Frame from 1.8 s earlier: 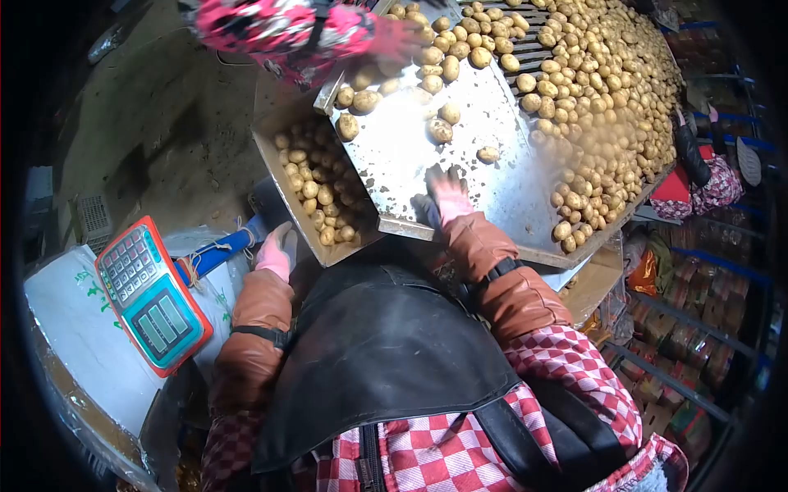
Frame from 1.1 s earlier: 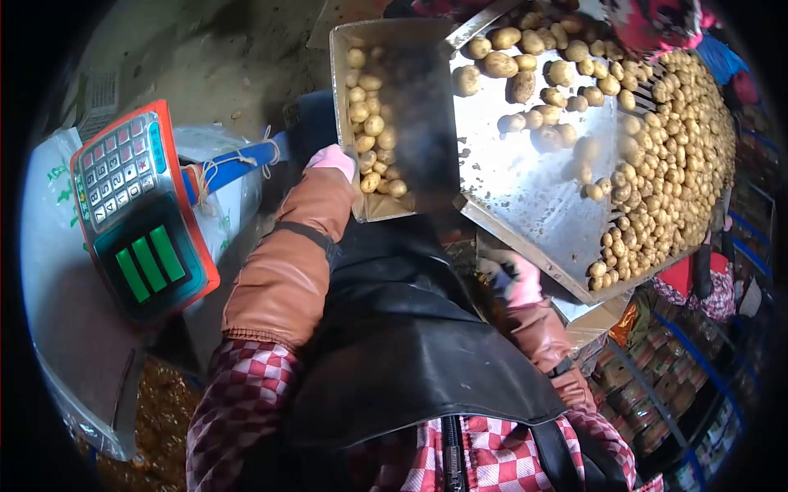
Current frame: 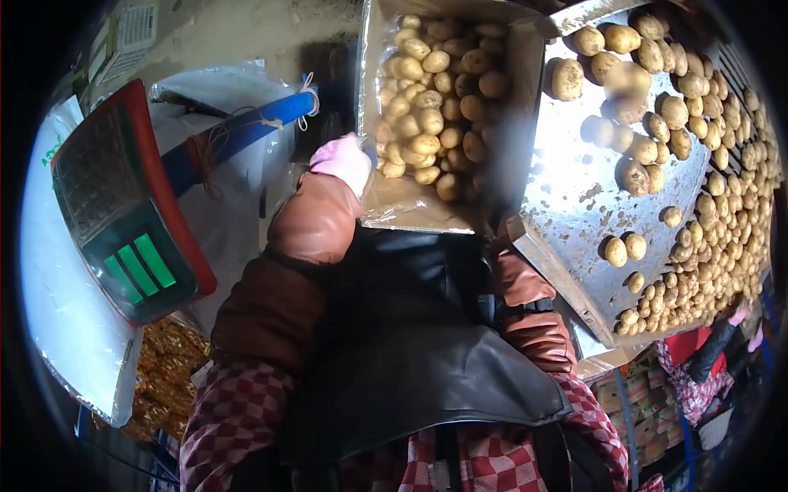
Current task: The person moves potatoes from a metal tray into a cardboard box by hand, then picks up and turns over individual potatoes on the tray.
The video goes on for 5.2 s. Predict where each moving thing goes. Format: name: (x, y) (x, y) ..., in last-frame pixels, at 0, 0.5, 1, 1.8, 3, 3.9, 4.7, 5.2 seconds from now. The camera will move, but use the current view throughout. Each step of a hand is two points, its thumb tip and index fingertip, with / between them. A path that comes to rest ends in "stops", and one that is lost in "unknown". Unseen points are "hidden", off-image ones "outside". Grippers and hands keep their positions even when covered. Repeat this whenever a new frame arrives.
open cardboard box of potatoes: (446, 113) (392, 116) (427, 121) (436, 110) (404, 119) (453, 106) stops
left hand: (368, 147)/(362, 145) (325, 131)/(317, 140) (371, 147)/(363, 148) (447, 133)/(450, 113) (333, 131)/(328, 135) (425, 136)/(432, 108) (591, 188)/(591, 134) unknown
right hand: (519, 249)/(520, 232) (468, 208)/(472, 180) (506, 218)/(517, 205) (531, 247)/(538, 244) (518, 246)/(530, 238) (499, 263)/(506, 252) (626, 315)/(639, 307) (646, 287)/(667, 274)

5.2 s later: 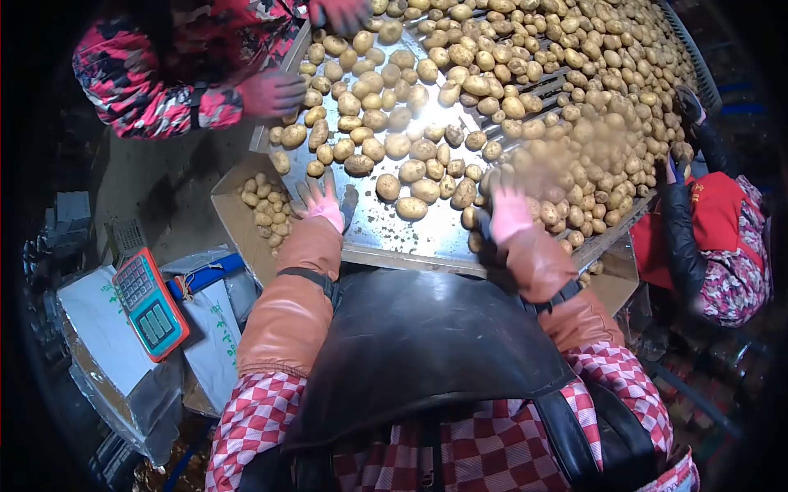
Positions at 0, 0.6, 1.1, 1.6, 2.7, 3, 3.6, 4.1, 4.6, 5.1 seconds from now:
small handful of brownish potatoes: hidden hidden (540, 242) (653, 347) hidden hidden hidden hidden hidden hidden
handful of yellow potatoes: hidden hidden hidden hidden (442, 191) (396, 190) (277, 208) hidden hidden hidden
handful of three yellow potatoes: hidden hidden hidden hidden hidden hidden hidden hidden (485, 194) (499, 181)
right hand: (489, 206)/(498, 177) (456, 171)/(469, 155) (537, 242)/(546, 223) (648, 332)/(662, 335) (611, 254)/(617, 243) (550, 204)/(555, 186) (527, 209)/(525, 193) (511, 201)/(507, 186) (487, 171)/(469, 174) (495, 150)/(475, 151)

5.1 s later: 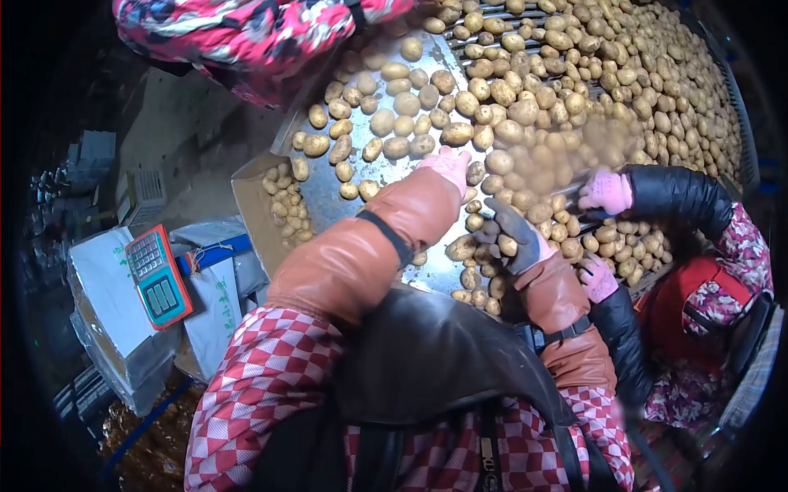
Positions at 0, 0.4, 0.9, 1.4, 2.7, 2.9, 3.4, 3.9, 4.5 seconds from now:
handful of three yellow potatoes: (506, 245) (493, 223) (499, 228) (499, 228) hidden hidden hidden hidden hidden
small yellow potato: (419, 257) (419, 257) (419, 257) (419, 257) (419, 257) (419, 257) (402, 256) hidden hidden
left hand: (454, 197)/(463, 163) (442, 135)/(444, 117) (442, 137)/(455, 104) (449, 149)/(455, 117) (352, 190)/(353, 167) (324, 211)/(316, 188) (410, 279)/(404, 260) (366, 254)/(367, 236) (474, 286)/(487, 279)
right hand: (509, 215)/(491, 205) (527, 204)/(484, 194) (538, 202)/(492, 197) (526, 203)/(490, 191) (490, 260)/(476, 243) (519, 271)/(523, 253) (553, 282)/(549, 270) (538, 308)/(533, 297) (517, 314)/(513, 302)

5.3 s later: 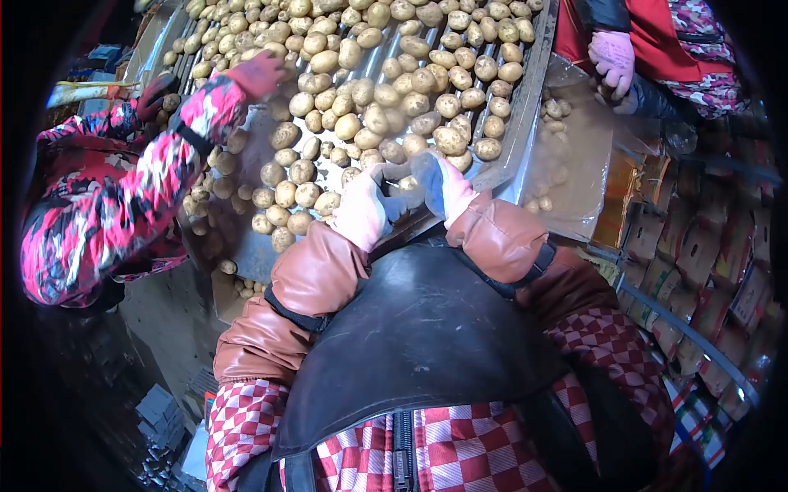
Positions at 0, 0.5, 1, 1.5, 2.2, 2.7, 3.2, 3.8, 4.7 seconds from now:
large oval potato: hidden (397, 172) (360, 168) (380, 156) hidden hidden hidden hidden hidden
handful of pale yellow potatoes: hidden hidden hidden hidden hidden hidden (391, 154) (304, 141) (244, 312)
left hand: (416, 189)/(410, 173) (394, 177)/(406, 155) (351, 163)/(375, 161) (337, 194)/(347, 167) (253, 277)/(237, 269) (291, 157)/(280, 152) (325, 143)/(327, 111) (320, 127)/(317, 126) (233, 308)/(238, 294)
right hand: (421, 158)/(409, 165) (490, 216)/(493, 200) (490, 107)/(490, 97) (382, 162)/(361, 134) (368, 134)/(348, 118) (419, 136)/(412, 117) (383, 127)/(366, 134) (355, 111)/(349, 97) (411, 133)/(399, 113)

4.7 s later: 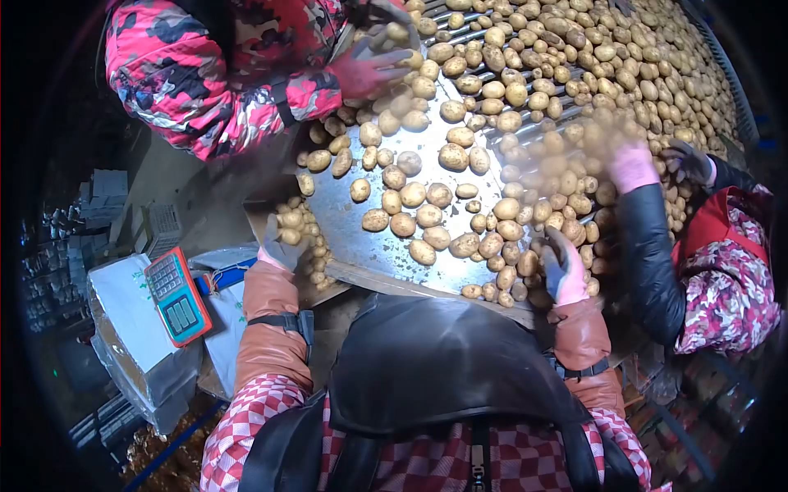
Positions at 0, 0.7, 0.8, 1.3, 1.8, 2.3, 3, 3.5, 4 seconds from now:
left hand: (286, 215)/(299, 207) (497, 248)/(507, 233) (489, 244)/(514, 230) (527, 240)/(539, 221) (517, 214)/(529, 189) (501, 250)/(506, 239) (521, 209)/(522, 204) (522, 202)/(527, 197) (418, 248)/(418, 231)
right hand: (549, 252)/(555, 233) (553, 222)/(572, 193) (539, 204)/(552, 175) (555, 268)/(572, 248) (597, 245)/(603, 228) (611, 251)/(605, 249) (614, 240)/(621, 228) (588, 227)/(584, 229) (455, 258)/(456, 227)

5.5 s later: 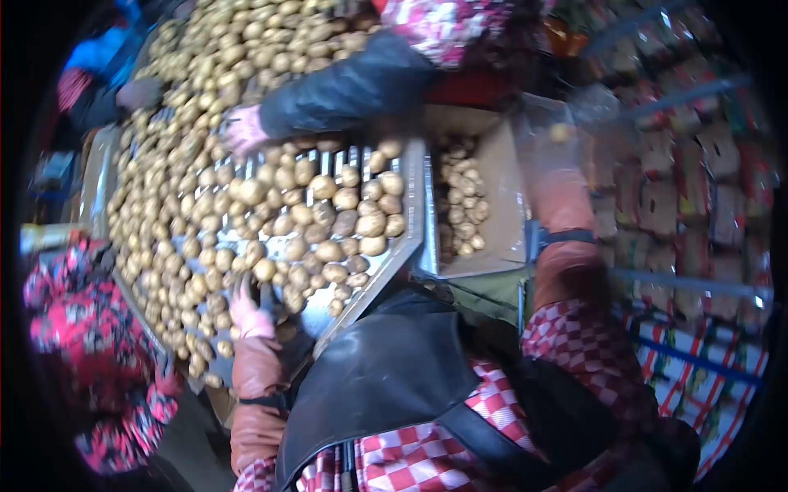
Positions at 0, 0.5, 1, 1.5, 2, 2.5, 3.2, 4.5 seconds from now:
left hand: (270, 289)/(253, 274) (264, 250)/(235, 231) (252, 290)/(226, 276) (283, 294)/(268, 271) (278, 290)/(265, 267) (282, 287)/(267, 262) (282, 288)/(268, 262) (274, 292)/(270, 270)
right hand: (545, 149)/(548, 137) (341, 208)/(328, 189) (262, 211)/(243, 184) (312, 233)/(286, 235) (274, 203)/(262, 186) (274, 180)/(262, 156) (261, 133)/(252, 113) (266, 190)/(260, 189)

